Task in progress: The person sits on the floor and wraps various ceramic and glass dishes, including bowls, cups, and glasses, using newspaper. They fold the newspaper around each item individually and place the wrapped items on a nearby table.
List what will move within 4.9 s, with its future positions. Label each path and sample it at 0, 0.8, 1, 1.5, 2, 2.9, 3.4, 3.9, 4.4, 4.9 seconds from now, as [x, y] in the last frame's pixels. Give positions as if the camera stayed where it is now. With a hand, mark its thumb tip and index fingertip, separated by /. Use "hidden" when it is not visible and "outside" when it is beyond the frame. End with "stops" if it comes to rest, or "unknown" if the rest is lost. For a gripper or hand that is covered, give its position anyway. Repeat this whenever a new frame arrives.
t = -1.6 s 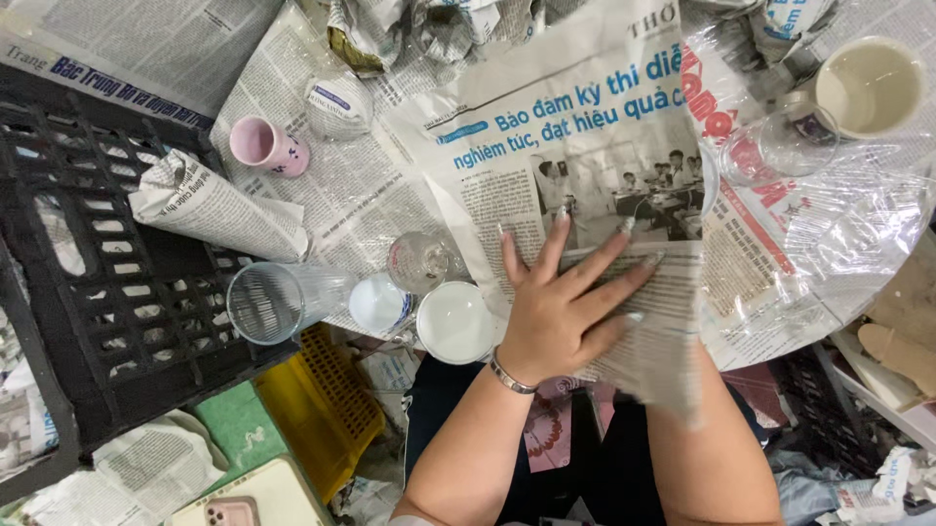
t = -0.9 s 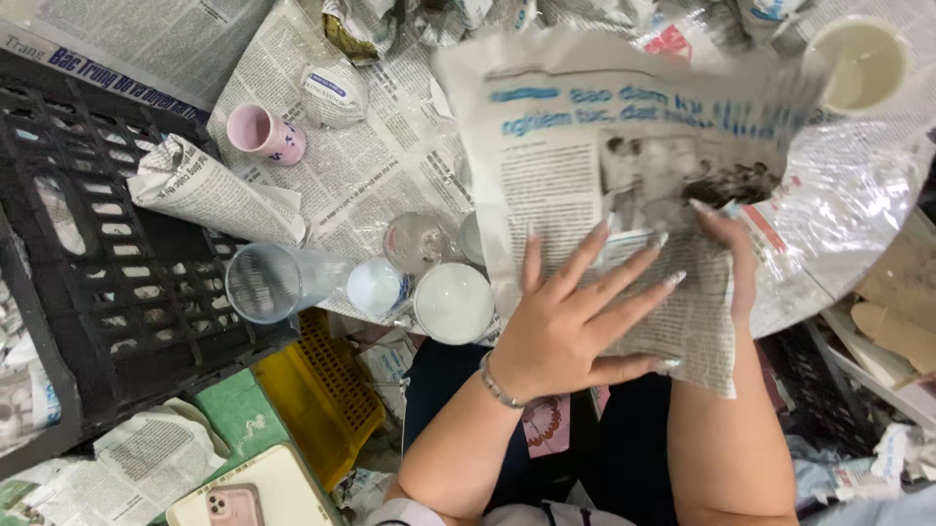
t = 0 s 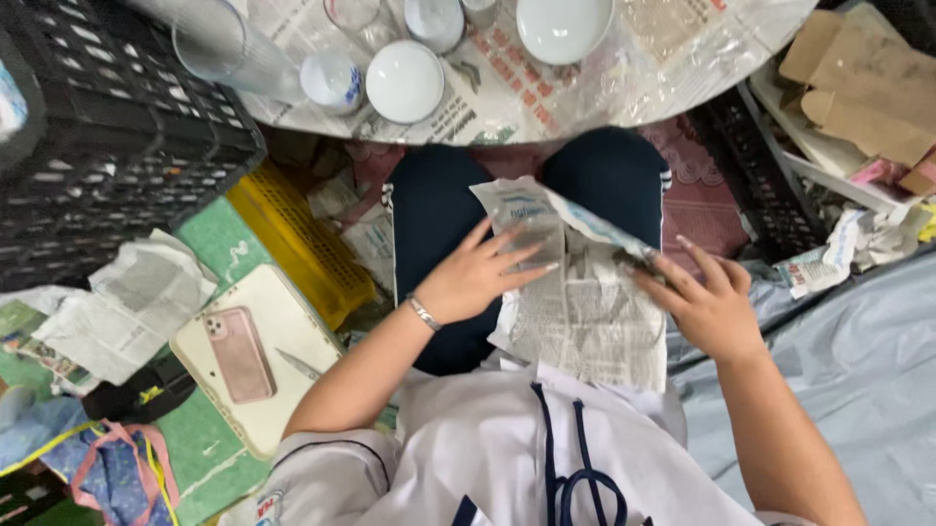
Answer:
newspaper sheet with blue headline: [582, 285] [609, 264] [616, 246] [619, 239] [608, 224] [624, 228] [627, 233] [627, 221] [609, 227] [618, 221]
left hand: [498, 281]/[546, 269] [533, 291]/[553, 275] [544, 259]/[540, 252] [548, 248]/[544, 233] [538, 226]/[536, 216] [633, 288]/[650, 241] [626, 279]/[648, 230] [623, 278]/[640, 206] [614, 269]/[613, 202] [624, 259]/[578, 200]
right hand: [662, 291]/[638, 276] [670, 297]/[664, 283] [679, 272]/[675, 269] [674, 266]/[669, 263] [679, 252]/[675, 248] [674, 252]/[672, 245] [671, 258]/[706, 230] [637, 260]/[653, 221] [667, 242]/[668, 223] [654, 274]/[654, 265]

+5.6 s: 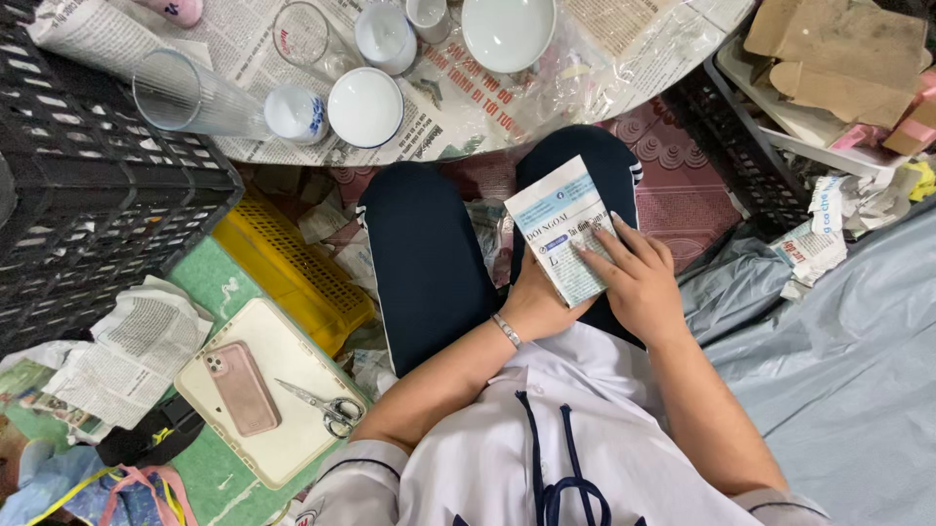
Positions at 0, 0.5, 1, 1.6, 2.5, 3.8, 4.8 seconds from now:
newspaper sheet with blue headline: [565, 229] [550, 235] [564, 258] [588, 281] [586, 250] outside outside
left hand: [598, 290]/[602, 243] [579, 307]/[574, 255] [555, 243]/[507, 191] [575, 267]/[538, 211] [560, 264]/[542, 260] outside outside
right hand: [607, 274]/[580, 249] [593, 279]/[560, 253] [597, 325]/[585, 280] [628, 317]/[591, 290] [613, 242]/[641, 240] outside outside

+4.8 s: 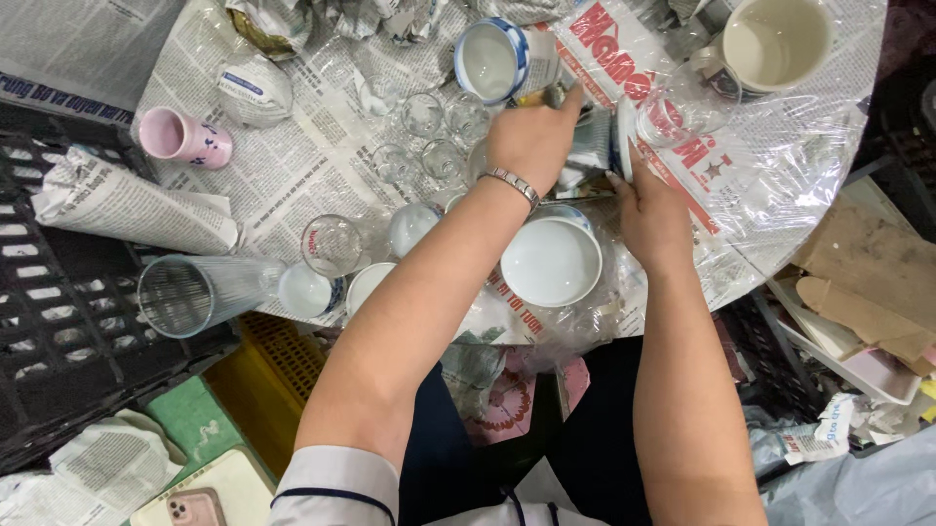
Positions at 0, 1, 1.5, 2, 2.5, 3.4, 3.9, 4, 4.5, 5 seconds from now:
newspaper sheet with blue headline: [588, 143] [569, 109] stops
small white saucer: [626, 140] [597, 141] [592, 140] [601, 142] stops
newspaper sheet with red masthead: [351, 18] [351, 18] [351, 18] [351, 18] outside outside [461, 241] [469, 245] [479, 247] [511, 240]
left hand: [553, 120]/[573, 77] [566, 78]/[581, 21] [478, 279]/[463, 252] [445, 249]/[431, 246] [411, 237]/[420, 242] [402, 202]/[387, 181] [457, 309]/[447, 184] [459, 299]/[459, 182] [401, 209]/[486, 186] [435, 195]/[518, 179]
right hand: [614, 182]/[627, 141] [581, 194]/[584, 147] [572, 193]/[580, 151] [568, 134]/[576, 88] [395, 6]/outside [437, 3]/outside [543, 256]/[531, 246] [547, 263]/[549, 268] [566, 278]/[563, 275] [617, 251]/[624, 248]

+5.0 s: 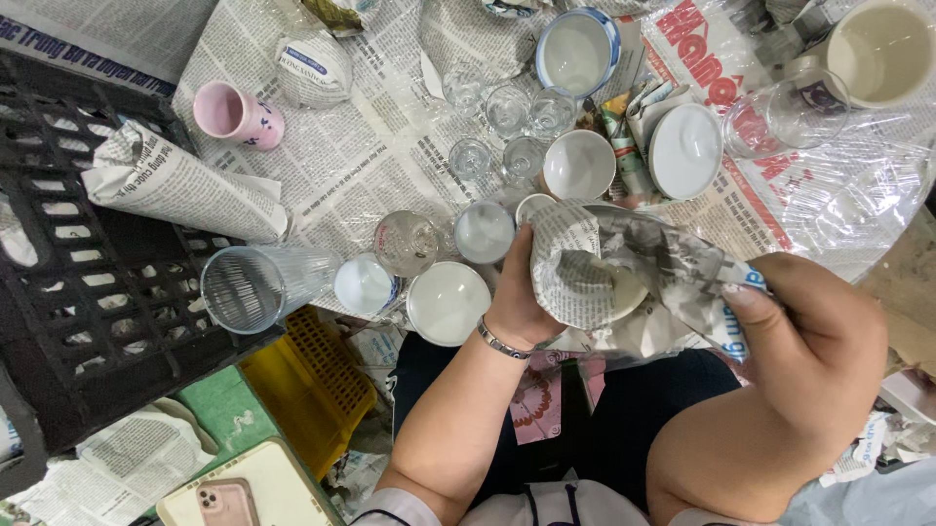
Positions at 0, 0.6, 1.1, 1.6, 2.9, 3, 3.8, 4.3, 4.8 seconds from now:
newspaper sheet with red masthead: [636, 278] [730, 289] [656, 143] [674, 144] [575, 115] [541, 135] outside [641, 525] outside
small cream mug: [611, 283] [598, 300] [583, 252] hidden [721, 31] [721, 31] hidden hidden hidden
left hand: [522, 205]/[612, 197] [535, 235]/[589, 232] [486, 229]/[570, 207] [537, 257]/[570, 237] [504, 229]/[528, 245] [503, 227]/[540, 237] outside/[528, 488] [545, 500]/[600, 518] outside
right hand: [735, 295]/[739, 290] [912, 331]/[882, 284] [598, 295]/[667, 201] [658, 268]/[696, 201] [768, 28]/outside [787, 30]/outside outside outside outside

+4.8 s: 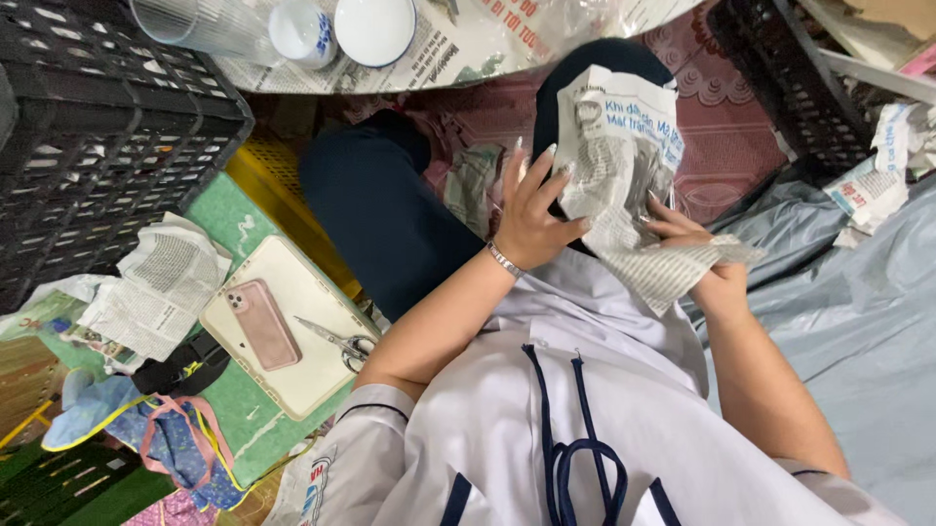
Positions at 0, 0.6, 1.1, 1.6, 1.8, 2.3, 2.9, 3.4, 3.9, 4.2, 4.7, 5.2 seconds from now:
newspaper sheet with red masthead: [629, 183] [618, 202] [620, 199] [626, 184] [625, 186] [626, 183] [622, 189] [601, 182] [600, 183] [610, 184] [606, 185] [617, 204]
left hand: [588, 219]/[597, 216] [524, 263]/[569, 246] [545, 240]/[551, 234] [546, 173]/[545, 204] [546, 179]/[545, 205] [568, 225]/[569, 219] [554, 207]/[551, 206] [553, 210]/[524, 161] [550, 160]/[549, 174] [536, 162]/[540, 169] [532, 234]/[542, 221] [547, 265]/[584, 233]
right hand: [671, 264]/[662, 255] [677, 261]/[653, 242] [678, 247]/[677, 242] [699, 206]/[687, 212] [685, 242]/[684, 233] [693, 207]/[679, 210] [679, 231]/[692, 214] [606, 215]/[629, 159] [587, 232]/[624, 154] [594, 231]/[619, 177] [613, 252]/[593, 216] [649, 265]/[623, 250]

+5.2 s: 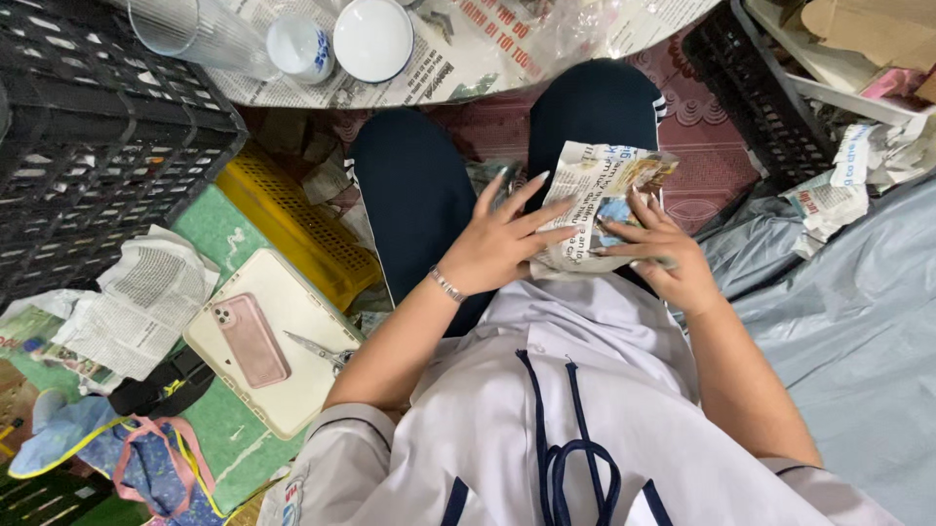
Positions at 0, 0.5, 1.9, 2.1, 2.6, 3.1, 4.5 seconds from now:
newspaper sheet with red masthead: [603, 207] [618, 193] [599, 202] [617, 193] outside outside outside
left hand: [537, 268]/[572, 235] [564, 213]/[566, 215] [607, 232]/[604, 162] [607, 228]/[596, 149] outside outside outside
right hand: [634, 266]/[610, 252] [655, 219]/[649, 209] [643, 207]/[669, 159] [639, 207]/[645, 186] outside outside outside

